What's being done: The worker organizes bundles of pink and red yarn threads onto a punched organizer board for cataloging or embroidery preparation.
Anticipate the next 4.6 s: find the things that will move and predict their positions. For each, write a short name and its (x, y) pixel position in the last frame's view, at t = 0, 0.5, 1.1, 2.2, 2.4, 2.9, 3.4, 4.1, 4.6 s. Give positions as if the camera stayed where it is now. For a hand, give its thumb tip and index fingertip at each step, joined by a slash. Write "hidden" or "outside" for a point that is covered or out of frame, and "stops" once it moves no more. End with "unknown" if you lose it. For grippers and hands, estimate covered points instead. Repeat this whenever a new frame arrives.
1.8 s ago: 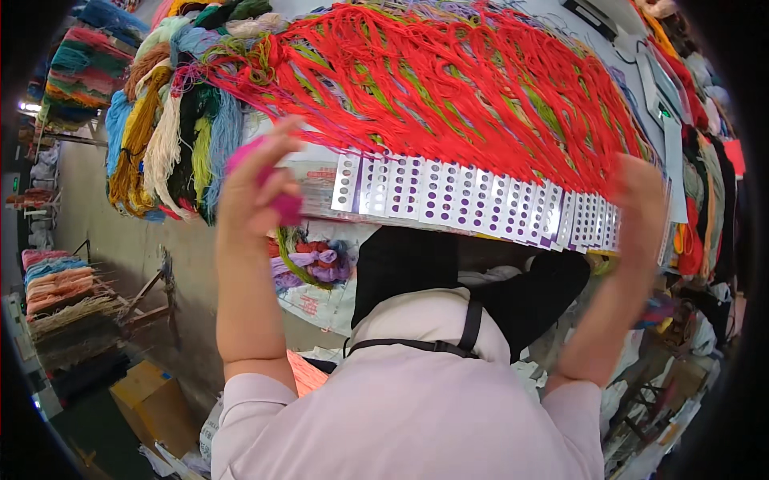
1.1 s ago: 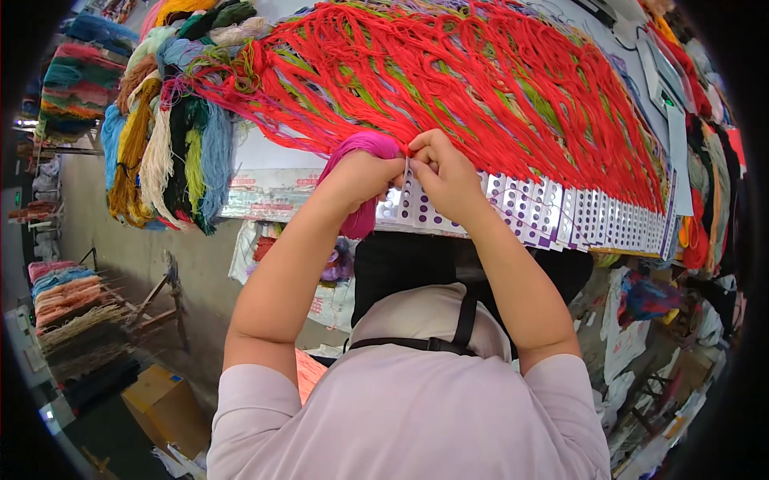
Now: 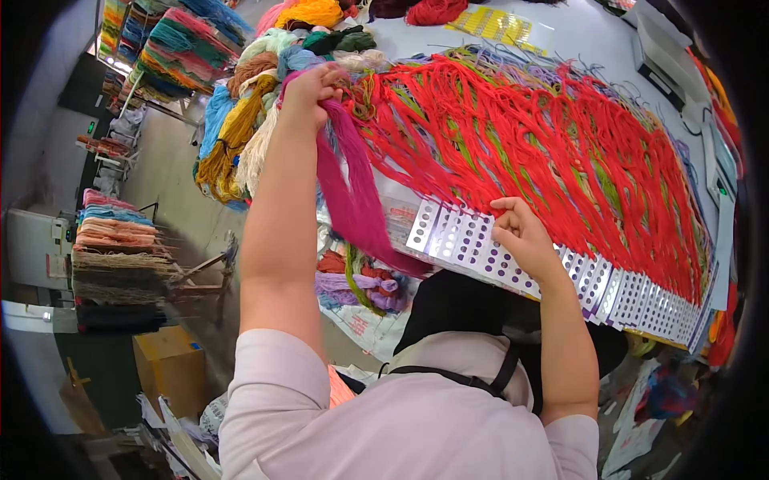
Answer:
magenta thread skein: (346, 174) (454, 202) (425, 194) (466, 202) (449, 195) (469, 210) (336, 172) (466, 232) (369, 221)
left hand: (327, 71)/(332, 65) (486, 189)/(516, 193) (437, 195)/(470, 174) (499, 227)/(496, 238) (486, 210)/(485, 213) (502, 236)/(502, 235) (346, 91)/(343, 86) (489, 192)/(522, 207) (346, 153)/(370, 127)
right hand: (494, 231)/(494, 209) (476, 226)/(475, 215) (597, 237)/(590, 241) (513, 228)/(516, 214) (510, 230)/(515, 216) (514, 229)/(513, 210) (503, 236)/(505, 219) (506, 240)/(502, 238) unknown

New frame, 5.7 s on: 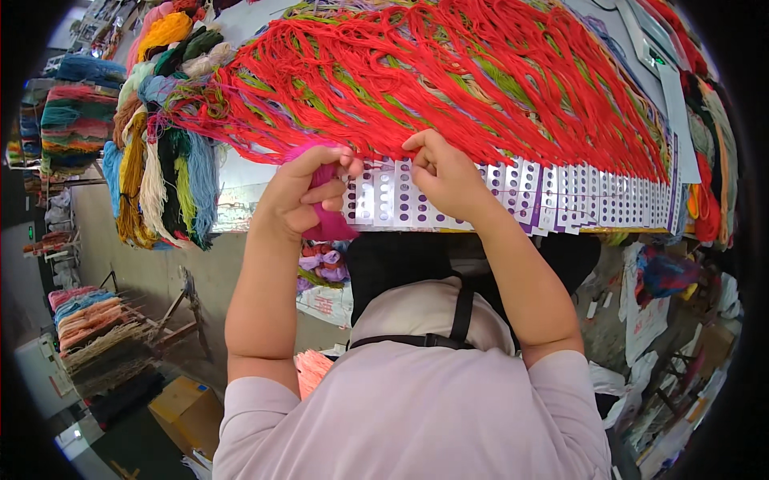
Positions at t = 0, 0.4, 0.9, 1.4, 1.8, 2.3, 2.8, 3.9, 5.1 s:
magenta thread skein: (322, 186) (342, 156) (242, 163) (353, 203) (358, 212) (369, 221) (257, 237) (345, 189) (369, 208)
left hand: (346, 151)/(361, 154) (380, 161)/(382, 167) (247, 85)/(239, 64) (366, 153)/(418, 148) (365, 162)/(420, 160) (376, 169)/(432, 167) (198, 192)/(219, 141) (354, 145)/(359, 148) (378, 145)/(425, 132)
right hand: (418, 170)/(413, 151) (417, 171)/(409, 148) (410, 175)/(405, 158) (394, 192)/(390, 191) (436, 197)/(434, 190) (427, 209)/(430, 205) unknown

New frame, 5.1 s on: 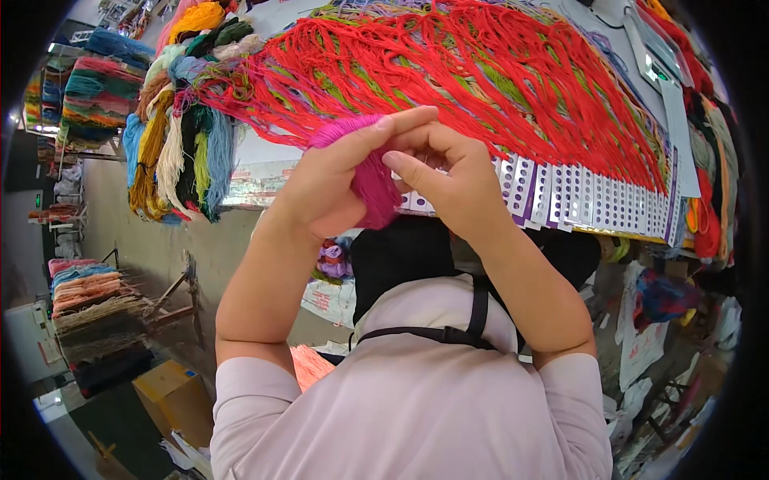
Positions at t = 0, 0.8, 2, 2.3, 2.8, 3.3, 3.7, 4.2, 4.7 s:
magenta thread skein: (369, 174) (299, 197) (379, 165) (382, 139) (276, 147) (403, 182) (311, 187) (401, 157) (384, 146)
left hand: (380, 117)/(423, 115) (278, 131)/(305, 105) (402, 136)/(421, 137) (422, 143)/(421, 148) (294, 66)/(288, 61) (418, 127)/(459, 128) (259, 115)/(280, 96) (447, 170)/(447, 163) (421, 155)/(420, 160)
right hand: (396, 159)/(395, 152) (734, 247)/(733, 238) (458, 156)/(454, 140) (456, 162)/(452, 141) (448, 161)/(450, 152) (447, 166)/(440, 162) (716, 258)/(715, 271) (471, 159)/(470, 149) (456, 162)/(453, 150)

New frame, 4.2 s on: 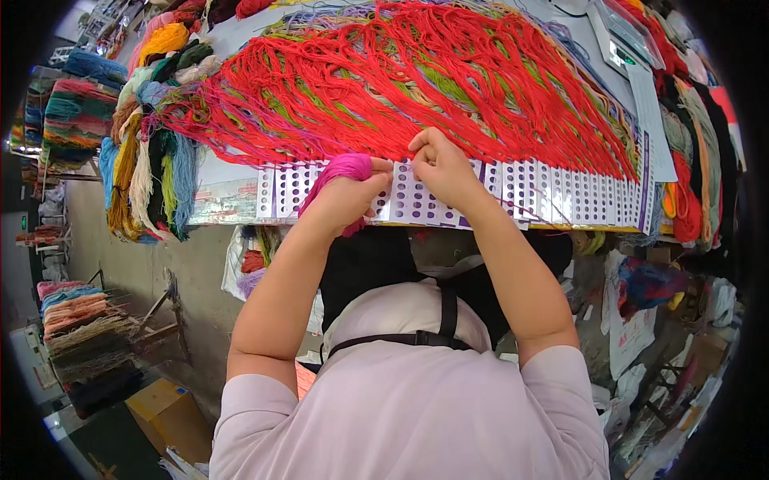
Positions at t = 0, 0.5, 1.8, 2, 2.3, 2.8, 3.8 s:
magenta thread skein: (342, 168) (327, 159) (346, 198) (359, 212) (334, 201) (337, 175) (337, 158)
left hand: (388, 177)/(391, 170) (365, 164)/(364, 169) (356, 143)/(382, 128) (373, 165)/(412, 154) (319, 148)/(360, 149) (378, 177)/(384, 164) (374, 142)/(377, 147)
right hand: (415, 164)/(413, 154) (400, 167)/(397, 156) (366, 175)/(368, 171) (386, 189)/(380, 191) (505, 161)/(496, 159) (498, 156)/(487, 141) (424, 170)/(419, 153)

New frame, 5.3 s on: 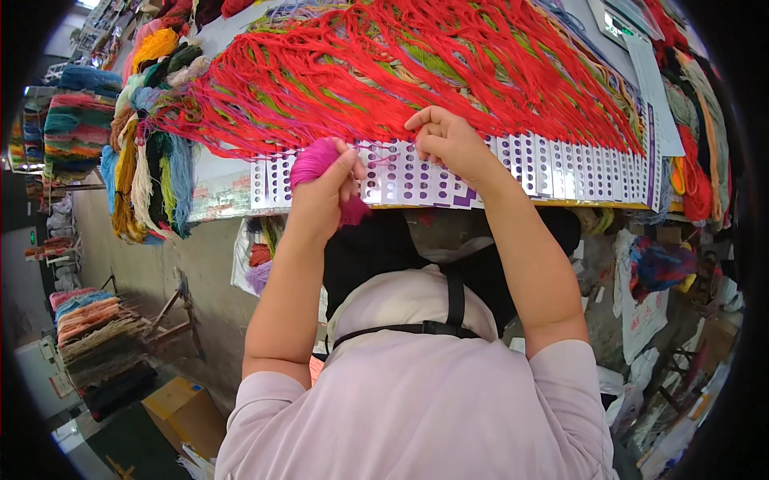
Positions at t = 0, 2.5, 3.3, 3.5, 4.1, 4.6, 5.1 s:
magenta thread skein: (316, 162) (332, 170) (297, 166) (305, 142) (319, 134) (326, 131) (269, 130)
left hand: (351, 153)/(352, 152) (374, 122)/(431, 114) (244, 94)/(271, 78) (391, 148)/(397, 141) (416, 158)/(415, 163) (427, 149)/(435, 153) (239, 37)/(242, 33)
right hand: (418, 142)/(410, 129) (386, 162)/(387, 149) (736, 221)/(733, 220) (467, 143)/(458, 139) (437, 152)/(437, 136) (448, 145)/(439, 126) (442, 157)/(435, 139)

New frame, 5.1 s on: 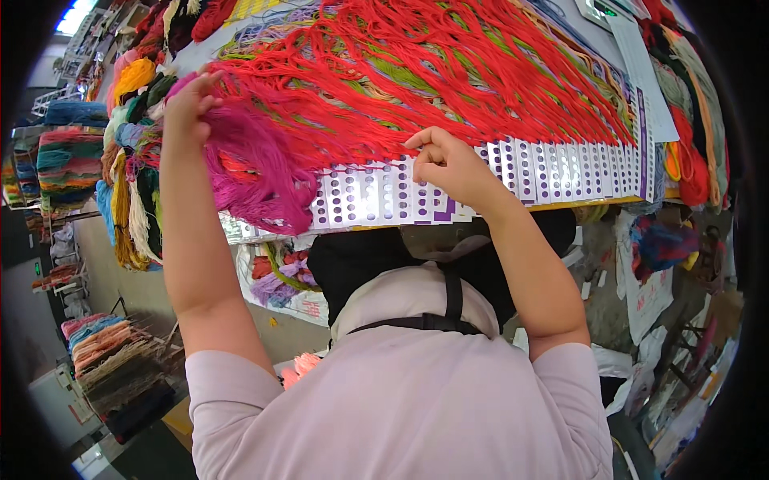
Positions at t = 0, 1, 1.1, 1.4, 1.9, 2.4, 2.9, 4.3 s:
magenta thread skein: (250, 158) (305, 162) (306, 162) (307, 164) (276, 186) (300, 151) (303, 148) (315, 147)
left hand: (207, 71)/(210, 65) (362, 142)/(398, 138) (364, 144)/(400, 139) (370, 148)/(400, 140) (227, 132)/(254, 103) (412, 171)/(415, 172) (415, 166)/(413, 177) (427, 161)/(424, 162)
right hand: (420, 173)/(412, 153) (391, 173)/(388, 172) (390, 172)/(389, 171) (395, 172)/(396, 171) (725, 214)/(723, 212) (441, 162)/(436, 146) (437, 163)/(434, 149) (441, 157)/(432, 137)

